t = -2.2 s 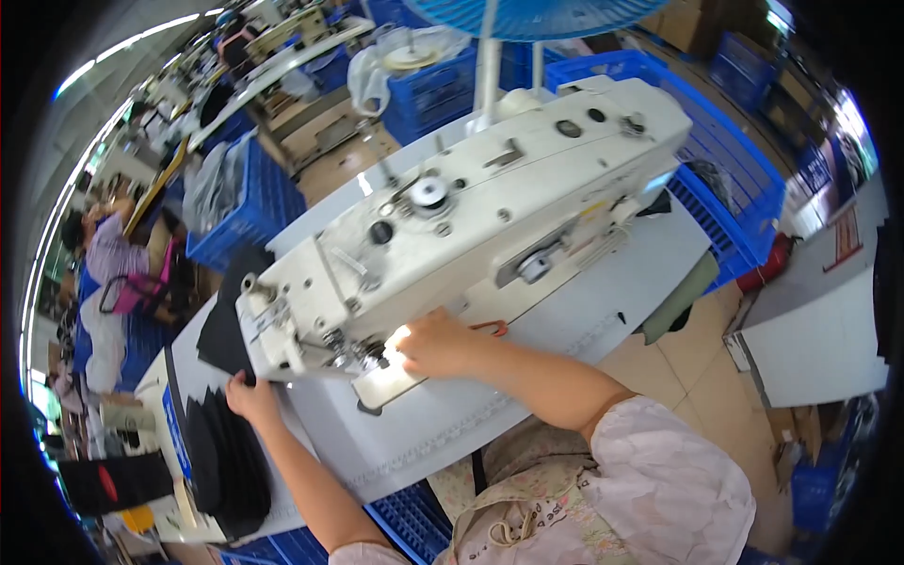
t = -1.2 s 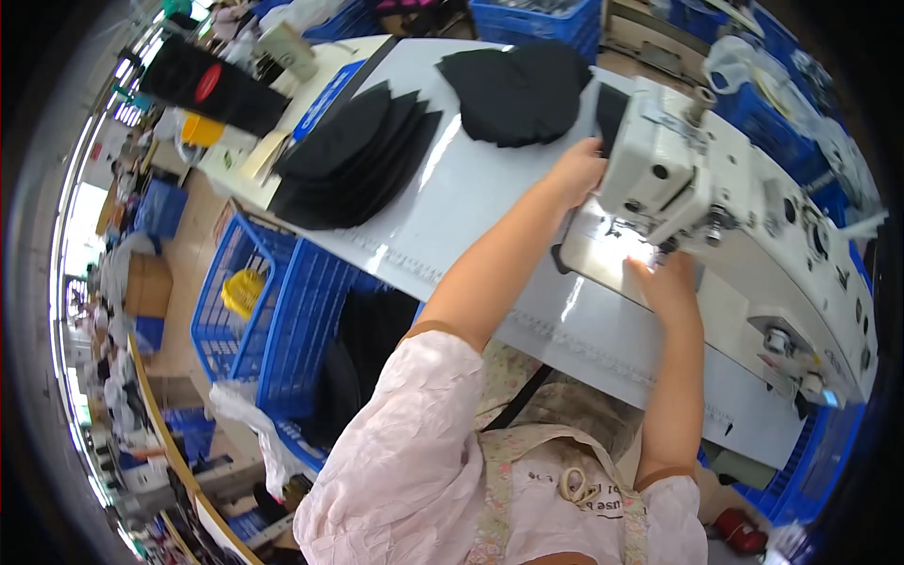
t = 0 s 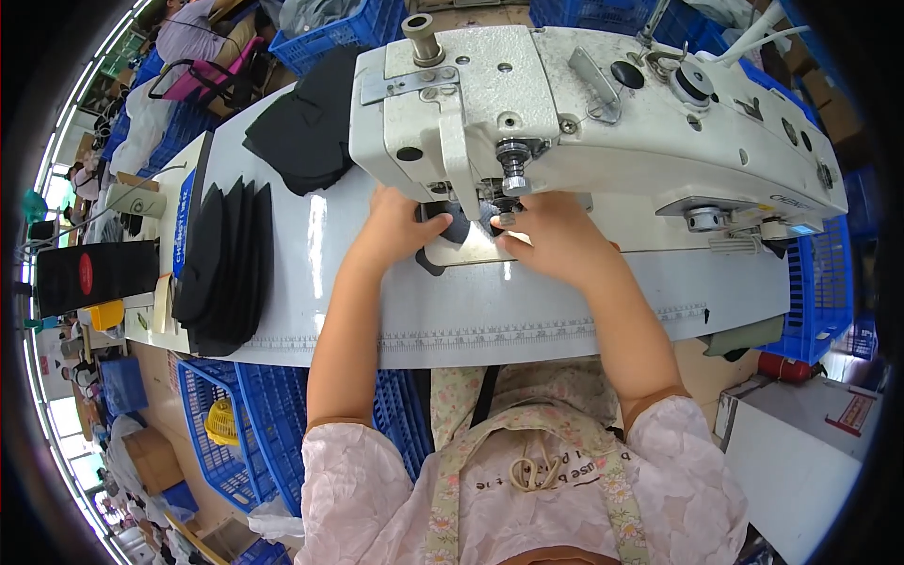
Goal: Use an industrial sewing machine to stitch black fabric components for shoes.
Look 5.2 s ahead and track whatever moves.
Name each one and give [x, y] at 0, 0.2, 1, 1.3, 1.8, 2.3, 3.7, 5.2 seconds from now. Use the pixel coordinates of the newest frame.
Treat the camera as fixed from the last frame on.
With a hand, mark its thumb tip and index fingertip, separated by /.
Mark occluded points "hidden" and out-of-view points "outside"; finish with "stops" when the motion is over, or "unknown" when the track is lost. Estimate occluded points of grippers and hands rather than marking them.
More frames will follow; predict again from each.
black fabric shoe piece: [452, 222] [451, 225] [449, 228] [430, 226] [434, 225] [434, 222] hidden [201, 275]
left hand: [444, 219]/[432, 194] [450, 221]/[434, 202] [453, 216]/[446, 198] [463, 213]/[449, 202] [467, 215]/[449, 207] [462, 209]/[449, 206] [445, 208]/[447, 195] [267, 196]/[243, 189]
right hand: [502, 237]/[504, 222] [502, 240]/[506, 228] [504, 243]/[523, 224] [510, 247]/[506, 228] [509, 248]/[508, 233] [509, 244]/[510, 233] [507, 238]/[516, 234] [511, 232]/[533, 217]

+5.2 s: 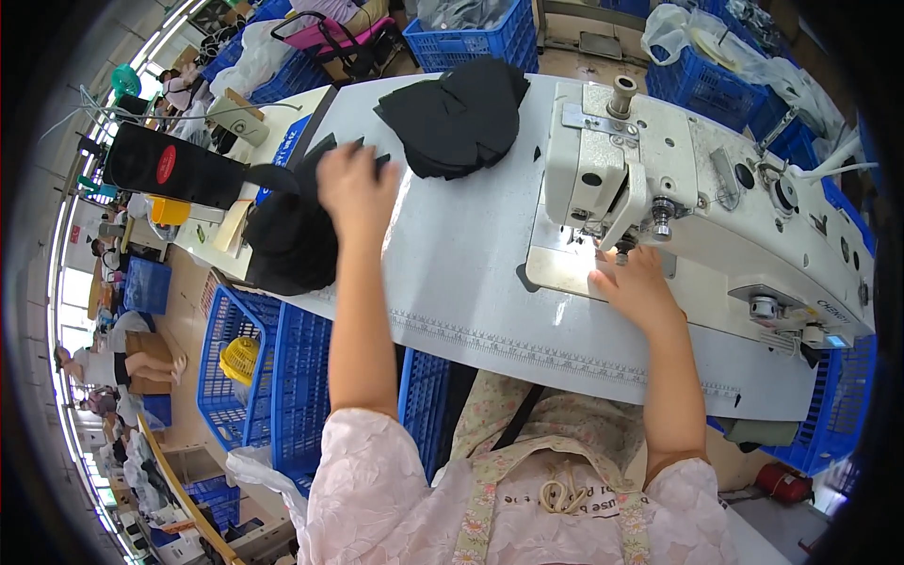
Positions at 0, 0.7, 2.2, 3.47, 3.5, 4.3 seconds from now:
black fabric shoe piece: [285, 215] [289, 195] stops
black fabric shoe piece: [431, 124] [428, 117] [554, 252] [541, 241] stops
left hand: [391, 166]/[370, 151] [452, 153]/[433, 152] [549, 251]/[537, 239] [563, 245]/[551, 238] [564, 244]/[552, 238] [557, 233]/[548, 232]
right hand: [598, 276]/[619, 269] [590, 279]/[602, 261] [597, 274]/[602, 274] stops

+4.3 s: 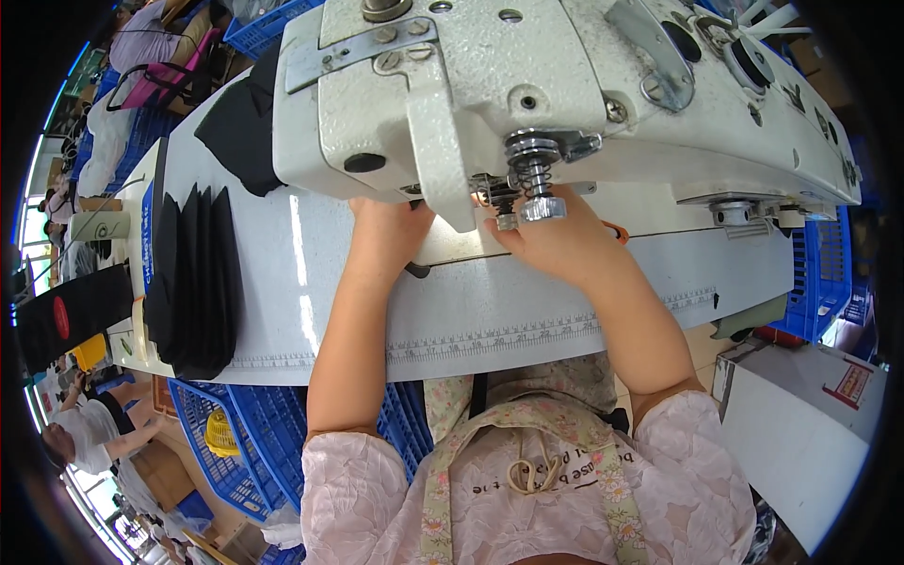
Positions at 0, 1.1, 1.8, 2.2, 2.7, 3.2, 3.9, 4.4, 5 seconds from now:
black fabric shoe piece: [415, 205] hidden hidden hidden [214, 143] [163, 280] stops
black fabric shoe piece: hidden hidden hidden hidden hidden [248, 139] [249, 134] [316, 159] [433, 211]
left hand: [435, 188]/[425, 190] [427, 190]/[427, 172] [423, 192]/[425, 176] [420, 175]/[425, 164] [183, 191]/[192, 207] [168, 331]/[148, 345] [272, 165]/[246, 176] [375, 127]/[367, 113] [424, 187]/[419, 157]
right hand: [503, 224]/[514, 222] [506, 221]/[519, 223] [505, 221]/[517, 220] [506, 222]/[519, 222] [500, 217]/[533, 214] [500, 214]/[532, 207] [494, 222]/[531, 209] [487, 200]/[509, 170] [502, 214]/[511, 210]

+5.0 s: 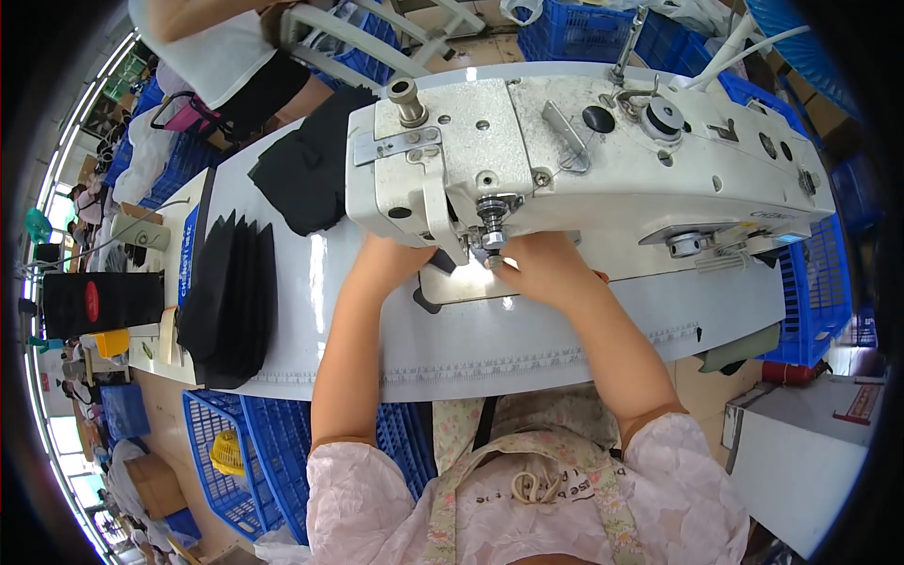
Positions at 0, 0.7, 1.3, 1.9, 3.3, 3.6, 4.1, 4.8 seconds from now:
left hand: [437, 240]/[434, 215] [447, 258]/[442, 231] [444, 257]/[437, 237] [442, 251]/[437, 236] [444, 256]/[442, 240] [445, 259]/[442, 242] [447, 253]/[443, 236] [438, 245]/[439, 231]
right hand: [499, 263]/[507, 260] [496, 275]/[499, 268] [497, 274]/[501, 265] [503, 268]/[511, 263] [503, 271]/[515, 271] [486, 278]/[518, 263] [501, 272]/[511, 271] [495, 264]/[517, 265]

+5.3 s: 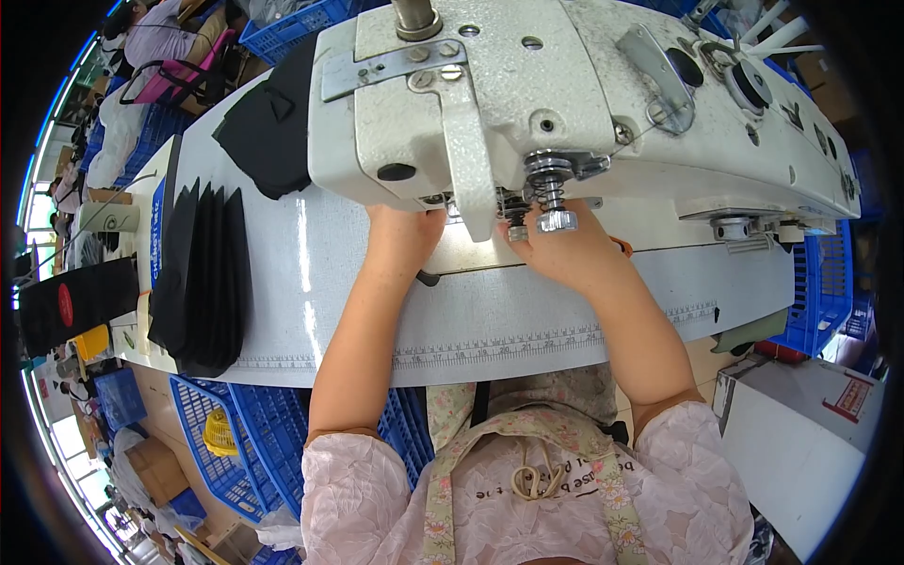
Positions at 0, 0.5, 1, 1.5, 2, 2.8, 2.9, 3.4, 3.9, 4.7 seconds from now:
black fabric shoe piece: hidden hidden hidden hidden [345, 137] [343, 156] [354, 155] [369, 178] [169, 266] [174, 269]
black fabric shoe piece: hidden hidden hidden hidden hidden hidden hidden hidden [256, 145] [277, 132]
left hand: [435, 201]/[438, 184] [439, 195]/[441, 178] [437, 203]/[438, 184] [440, 193]/[439, 168] [355, 179]/[361, 180] [296, 188]/[307, 181] [312, 181]/[320, 175] [294, 185]/[268, 173] [171, 319]/[142, 320] [311, 150]/[273, 159]
right hand: [518, 228]/[530, 232] [517, 228]/[527, 231] [509, 227]/[519, 228] [509, 225]/[519, 226] [522, 223]/[536, 220] [506, 232]/[518, 204] [509, 234]/[519, 206] [515, 224]/[537, 220] [516, 222]/[525, 215] [527, 221]/[543, 212]

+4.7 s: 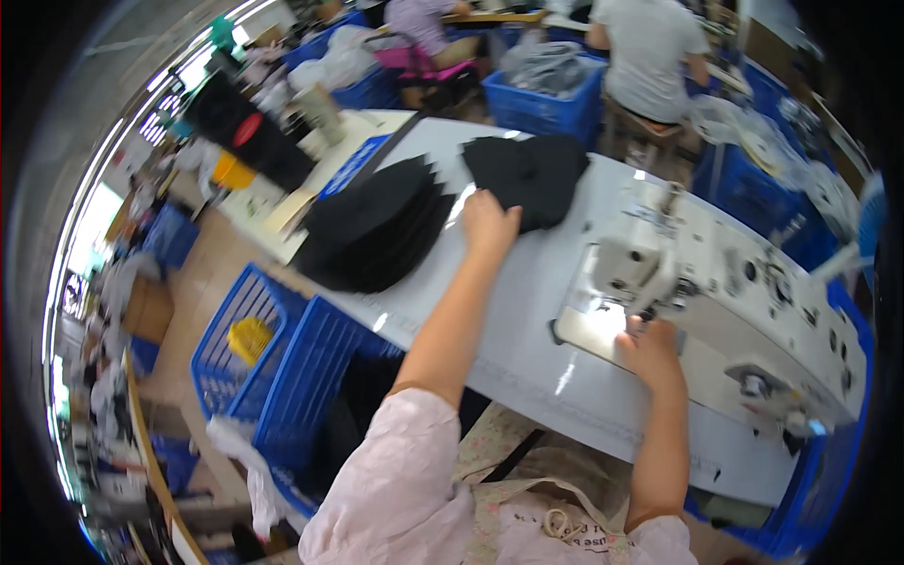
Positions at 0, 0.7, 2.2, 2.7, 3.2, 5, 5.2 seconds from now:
black fabric shoe piece: [508, 181] [494, 183] hidden hidden [584, 312] [573, 302] [577, 301]
left hand: [516, 209]/[487, 194] [501, 215]/[471, 204] [591, 209]/[589, 190] [596, 250]/[602, 227] [576, 306]/[581, 289] stops
right hand: [626, 340]/[638, 340] [613, 337]/[629, 336] [616, 328]/[633, 296] [627, 323]/[634, 305] [615, 338]/[623, 337] stops

